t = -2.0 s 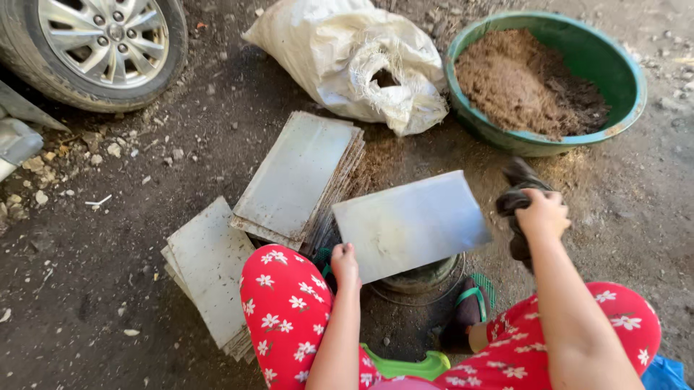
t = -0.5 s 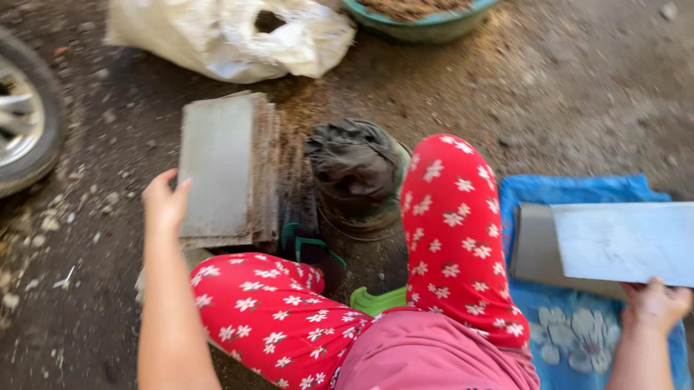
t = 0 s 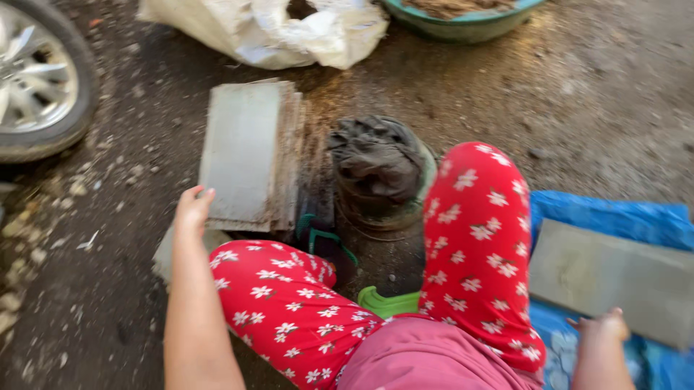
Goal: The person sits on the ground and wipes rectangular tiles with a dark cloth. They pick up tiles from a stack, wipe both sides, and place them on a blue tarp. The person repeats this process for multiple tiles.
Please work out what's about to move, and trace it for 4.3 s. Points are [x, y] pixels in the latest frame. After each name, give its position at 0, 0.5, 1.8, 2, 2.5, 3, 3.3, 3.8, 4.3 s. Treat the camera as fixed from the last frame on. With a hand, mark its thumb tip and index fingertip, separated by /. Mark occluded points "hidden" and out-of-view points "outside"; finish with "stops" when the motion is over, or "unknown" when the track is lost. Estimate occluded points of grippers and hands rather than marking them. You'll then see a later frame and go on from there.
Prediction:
dark cloth: [374, 160] [374, 160] [361, 150] [360, 151] [398, 125] [454, 64] [369, 156] [362, 170] [402, 62]
gray rectangular tile: [240, 153] [246, 148] [155, 109] [135, 110] [186, 103] [368, 160] [371, 173] [394, 153] [394, 163]
left hand: [215, 185]/[202, 181] [206, 203]/[196, 200] [22, 107]/[23, 111] [25, 97]/[31, 90] [36, 74]/[34, 75] [296, 166]/[299, 168] [306, 189]/[299, 197] [355, 220]/[352, 215] [342, 211]/[338, 212]
right hand: [604, 299]/[616, 295] [429, 169]/[421, 129] [369, 190]/[362, 152] [368, 190]/[359, 152] [412, 121]/[420, 89] [466, 62]/outside [376, 149]/[356, 112] [362, 198]/[346, 184] [418, 86]/[405, 68]

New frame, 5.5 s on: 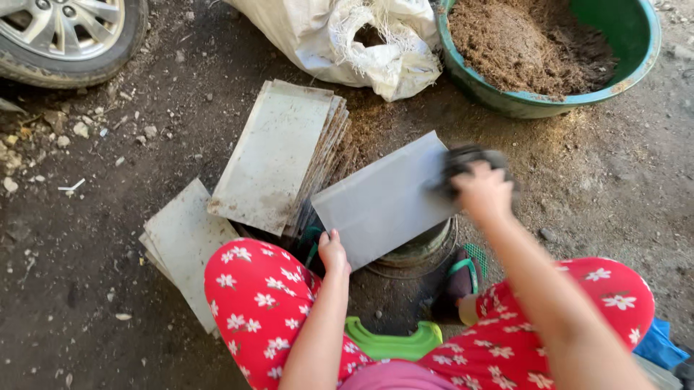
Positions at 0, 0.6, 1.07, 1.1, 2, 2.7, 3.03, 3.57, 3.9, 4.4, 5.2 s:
dark cloth: [468, 168] [536, 156] [537, 158] [538, 158] [373, 174] [485, 124] [374, 208] [556, 157] [550, 141] [414, 135] [501, 182]
gray rectangular tile: [387, 200] [381, 186] [376, 198] [375, 199] [410, 203] [400, 204] [400, 192] [386, 199] [385, 172] [411, 175] [406, 160]
left hand: [332, 226]/[337, 225] [397, 226]/[397, 225] [348, 133]/[345, 120] [349, 135]/[346, 128] [329, 212]/[325, 221] [332, 222]/[334, 230] [328, 218]/[331, 231] [309, 193]/[301, 200] [296, 153]/[297, 150] [325, 158]/[324, 155] [307, 170]/[309, 167]
right hand: [465, 200]/[460, 187] [541, 159]/[543, 134] [536, 160]/[541, 133] [535, 160]/[540, 132] [377, 210]/[360, 192] [482, 146]/[476, 125] [372, 239]/[360, 227] [561, 156]/[562, 133] [560, 135]/[565, 109] [421, 165]/[408, 145] [504, 153]/[499, 142]

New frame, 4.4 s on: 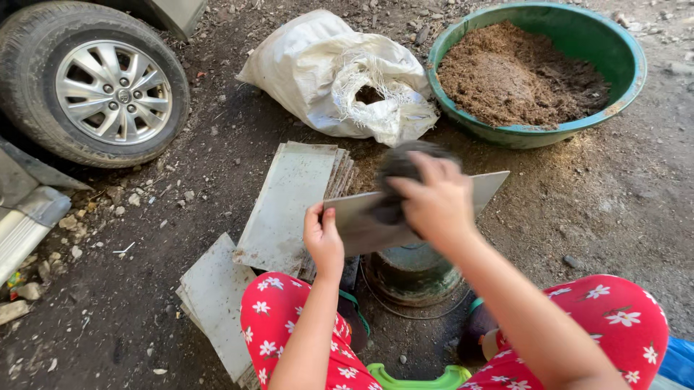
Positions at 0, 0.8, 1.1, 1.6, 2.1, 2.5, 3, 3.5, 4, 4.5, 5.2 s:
dark cloth: [403, 179] [504, 213] [540, 62] [510, 102] [487, 169] [452, 236] [495, 221] [487, 209] [365, 148] [359, 236] [518, 137]
gray rectangular tile: [407, 214] [405, 201] [446, 131] [432, 187] [432, 177] [422, 190] [404, 235] [412, 240] [398, 248] [434, 237] [419, 241]
left hand: [330, 207]/[329, 204] [318, 219]/[321, 216] [361, 212]/[367, 209] [431, 144]/[414, 100] [431, 136]/[415, 124] [408, 156]/[402, 152] [357, 247]/[359, 239] [364, 230]/[360, 228] [301, 197]/[315, 176] [375, 272]/[374, 271] [371, 280]/[372, 281]
right hand: [414, 204]/[399, 188] [501, 186]/[494, 175] [559, 82]/[549, 57] [472, 127]/[469, 109] [512, 138]/[516, 116] [455, 211]/[461, 195] [484, 234]/[487, 222] [488, 208]/[494, 191] [383, 173]/[362, 161] [375, 241]/[350, 228] [509, 161]/[498, 146]

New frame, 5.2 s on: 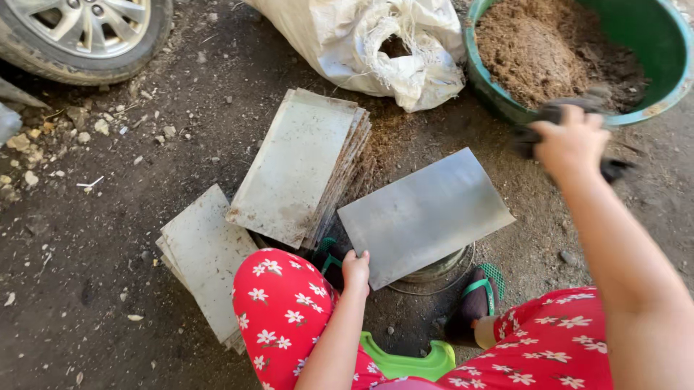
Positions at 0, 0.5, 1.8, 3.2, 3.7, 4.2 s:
dark cloth: [558, 125] [461, 160] [491, 149] [497, 169] [397, 222] [557, 180]
gray rectangular tile: [425, 218] [405, 227] [422, 220] [420, 236] [428, 212] [416, 214]
left hand: [366, 249]/[367, 249] [351, 246]/[349, 242] [379, 238]/[367, 229] [350, 242]/[340, 249] [357, 236]/[355, 240] [351, 230]/[349, 234]
right hand: [542, 149]/[534, 130] [449, 174]/[439, 167] [495, 156]/[484, 146] [494, 183]/[492, 178] [380, 253]/[369, 234] [552, 182]/[554, 167]

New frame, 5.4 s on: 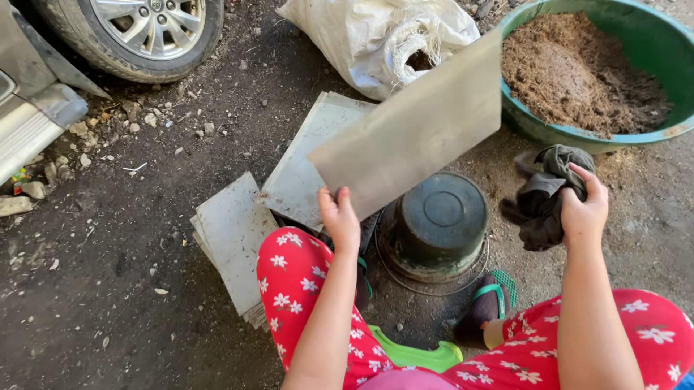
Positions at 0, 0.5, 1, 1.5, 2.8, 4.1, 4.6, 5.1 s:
dark cloth: [548, 195] [491, 199] [417, 221] [417, 221] [417, 221] [438, 206] [426, 202] [515, 179]
gray rectangular tile: [412, 130] [390, 173] [518, 144] hidden hidden hidden hidden hidden
gray rectangular tile: [309, 152] [309, 152] [309, 152] [309, 152] [325, 157] [286, 65] [290, 81] [415, 202]
left hand: [345, 192]/[341, 189] [346, 215]/[346, 214] [424, 224]/[427, 211] [302, 149]/[300, 136] [261, 192]/[257, 194] [218, 31]/[220, 34] [200, 13]/[201, 21] [335, 180]/[338, 185]
right hand: [566, 190]/[573, 166] [506, 200]/[512, 178] [515, 211]/[521, 212] unknown

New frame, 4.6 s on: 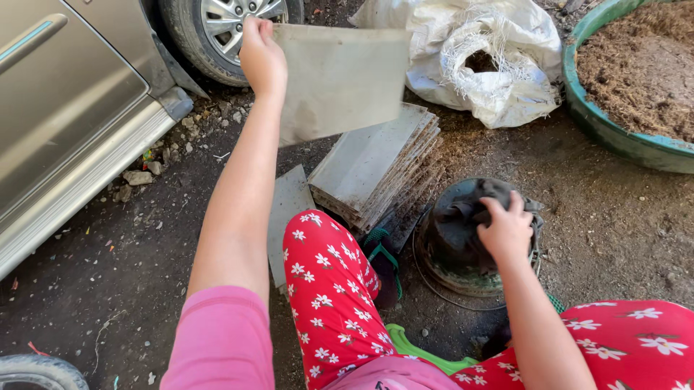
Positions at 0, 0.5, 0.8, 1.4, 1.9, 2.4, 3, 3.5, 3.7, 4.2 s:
dark cloth: [488, 214] [596, 196] [480, 234] [552, 214] [436, 240] [605, 169] [649, 236] [605, 228] [589, 225] [588, 230]
gray rectangular tile: [338, 82] [464, 209] [492, 226] [482, 235] [505, 239] [492, 242] [468, 227] [467, 217] [467, 217] [454, 235]
left hand: [268, 26]/[269, 33] [383, 180]/[387, 185] [397, 197]/[402, 204] [421, 259]/[426, 266] [415, 257]/[416, 255] [411, 252]/[416, 257] [417, 259]/[424, 261] [458, 219]/[458, 224] [479, 163]/[468, 171] [457, 186]/[441, 158]
right hand: [484, 226]/[487, 198] [584, 200]/[609, 164] [462, 221]/[465, 191] [518, 227]/[520, 211] [419, 244]/[405, 224] [566, 179]/[563, 163] [629, 214]/[635, 193] [613, 215]/[620, 188] [601, 213]/[609, 186] [605, 212]/[612, 184]

